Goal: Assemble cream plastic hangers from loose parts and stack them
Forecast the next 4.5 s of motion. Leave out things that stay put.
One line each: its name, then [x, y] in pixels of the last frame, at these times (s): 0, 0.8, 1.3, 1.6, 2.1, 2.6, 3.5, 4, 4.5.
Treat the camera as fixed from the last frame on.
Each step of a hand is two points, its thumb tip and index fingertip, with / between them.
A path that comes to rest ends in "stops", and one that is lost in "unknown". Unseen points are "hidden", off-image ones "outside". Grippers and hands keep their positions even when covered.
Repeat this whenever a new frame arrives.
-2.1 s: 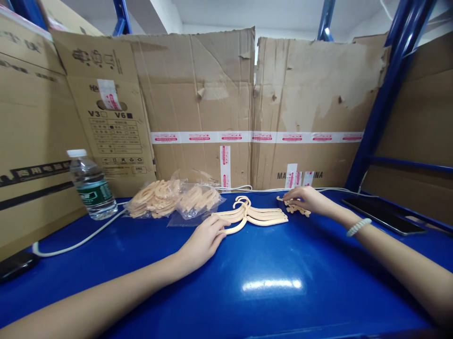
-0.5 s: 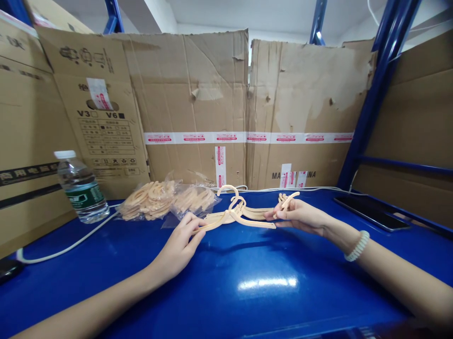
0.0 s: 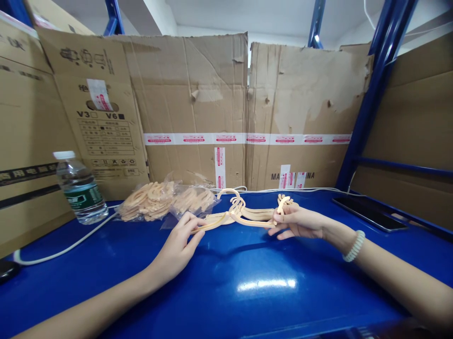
cream plastic hanger body: [234, 215] [235, 214] [228, 209] [233, 213] [241, 238] [239, 237] [235, 226] stops
small cream plastic hook: [282, 204] [281, 202] [282, 197] [289, 201] [299, 233] [295, 238] [298, 240] [299, 243] [290, 223]
left hand: [205, 229]/[209, 229] [204, 230]/[212, 228] [207, 232]/[213, 227] [205, 231]/[212, 233] [208, 249]/[211, 252] [210, 253]/[222, 246] [221, 259]/[233, 233] [208, 246]/[217, 235] [201, 244]/[217, 236]
right hand: [271, 217]/[273, 220] [265, 219]/[276, 219] [269, 206]/[270, 209] [291, 200]/[285, 201] [296, 233]/[300, 230] [269, 223]/[257, 211] [255, 223]/[245, 204] [295, 247]/[289, 234] [293, 223]/[293, 223]

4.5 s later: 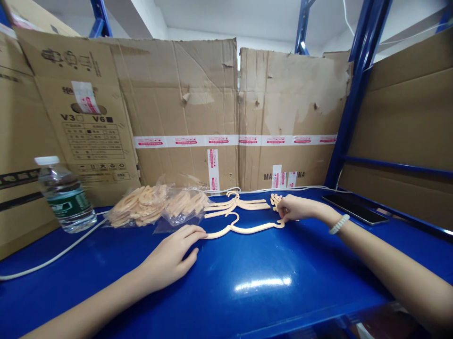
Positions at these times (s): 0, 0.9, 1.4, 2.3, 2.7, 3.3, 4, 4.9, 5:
cream plastic hanger body: [236, 202] [236, 202] [236, 202] [237, 202] [238, 202] [239, 189] [223, 206] [225, 212] [225, 211]
left hand: [195, 247]/[210, 238] [190, 239]/[198, 244] [189, 240]/[198, 245] [193, 236]/[201, 242] [196, 238]/[204, 244] [195, 233]/[203, 235] [196, 227]/[205, 223] [202, 236]/[208, 233] [203, 235]/[208, 234]
right hand: [285, 221]/[285, 222] [277, 198]/[275, 200] [273, 202]/[270, 204] [267, 209]/[267, 209] [266, 210]/[267, 210] [269, 203]/[276, 201] [262, 225]/[267, 220] [285, 210]/[280, 207] [282, 208]/[279, 206]

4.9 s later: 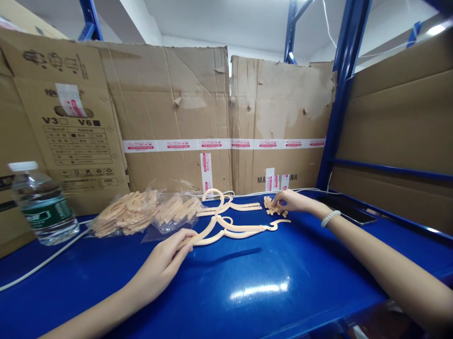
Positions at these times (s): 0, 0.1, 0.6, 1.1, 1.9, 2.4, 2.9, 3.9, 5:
cream plastic hanger body: [217, 217] [217, 216] [215, 216] [215, 215] [216, 223] [216, 223] [212, 213] [222, 232] [228, 231]
small cream plastic hook: [273, 204] [273, 204] [266, 197] [250, 195] [265, 204] [261, 205] [265, 200] [276, 227] hidden
right hand: [279, 213]/[274, 210] [276, 211]/[273, 209] [271, 182]/[270, 184] [256, 206]/[256, 201] [260, 224]/[262, 222] [256, 225]/[260, 221] [250, 219]/[260, 217] [277, 228]/[279, 226] [266, 239]/[267, 235]

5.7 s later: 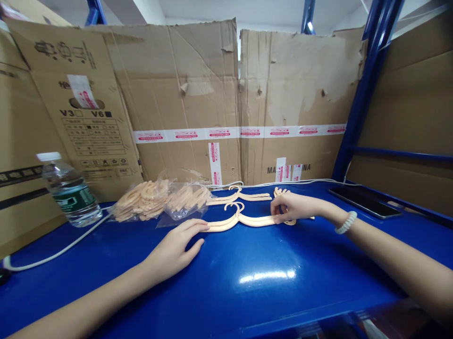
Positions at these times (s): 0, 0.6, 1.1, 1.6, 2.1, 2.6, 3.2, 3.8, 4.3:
left hand: [202, 238]/[212, 231] [202, 238]/[210, 231] [203, 239]/[213, 233] [203, 239]/[213, 235] [203, 239]/[212, 236] [204, 239]/[212, 236] [204, 239]/[213, 237] [206, 242]/[217, 239] [210, 247]/[222, 244]
right hand: [275, 223]/[276, 221] [278, 203]/[279, 204] [281, 189]/[283, 193] [284, 187]/[286, 192] [289, 187]/[283, 191] [298, 186]/[282, 187] [285, 188]/[277, 192] [278, 192]/[279, 196] [272, 197]/[265, 195]

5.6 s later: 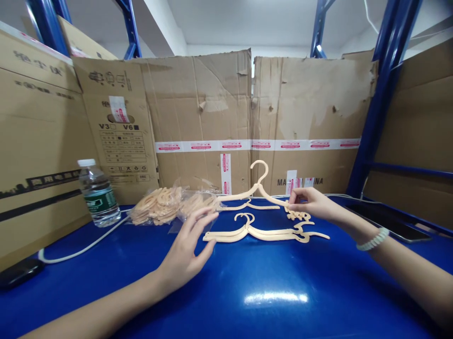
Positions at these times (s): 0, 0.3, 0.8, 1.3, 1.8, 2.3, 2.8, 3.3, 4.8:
cream plastic hanger body: [258, 186] [238, 216] [239, 219] [240, 220] [240, 219] [240, 220] [239, 221] [238, 221] [240, 226]
small cream plastic hook: hidden hidden hidden hidden [291, 209] [291, 207] [291, 190] [285, 185] [283, 205]
left hand: [211, 237]/[220, 217] [216, 241]/[225, 224] [217, 243]/[231, 235] stops
right hand: [288, 207]/[293, 208] [277, 229]/[283, 228] [303, 203]/[300, 204] [301, 216]/[292, 215] [296, 212]/[292, 213] [295, 206]/[290, 208] [294, 183]/[295, 181] [285, 204]/[286, 193] [279, 227]/[283, 222]

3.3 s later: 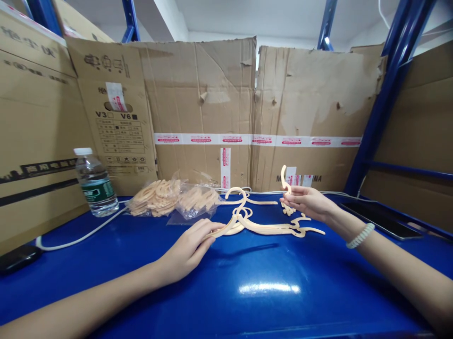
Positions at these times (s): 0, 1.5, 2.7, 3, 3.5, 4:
cream plastic hanger body: [236, 215] [237, 220] [238, 221] [239, 222] [235, 217] [226, 203]
small cream plastic hook: [285, 181] [282, 200] [286, 198] [284, 200] [285, 196] [291, 188]
left hand: [215, 236]/[228, 228] [214, 236]/[228, 227] [213, 235]/[227, 228] [213, 236]/[228, 228] [213, 234]/[227, 225] [213, 227]/[220, 218]
right hand: [283, 199]/[285, 189] [277, 222]/[281, 217] [280, 212]/[282, 211] [276, 214]/[282, 214] [272, 211]/[282, 210] [277, 196]/[272, 197]

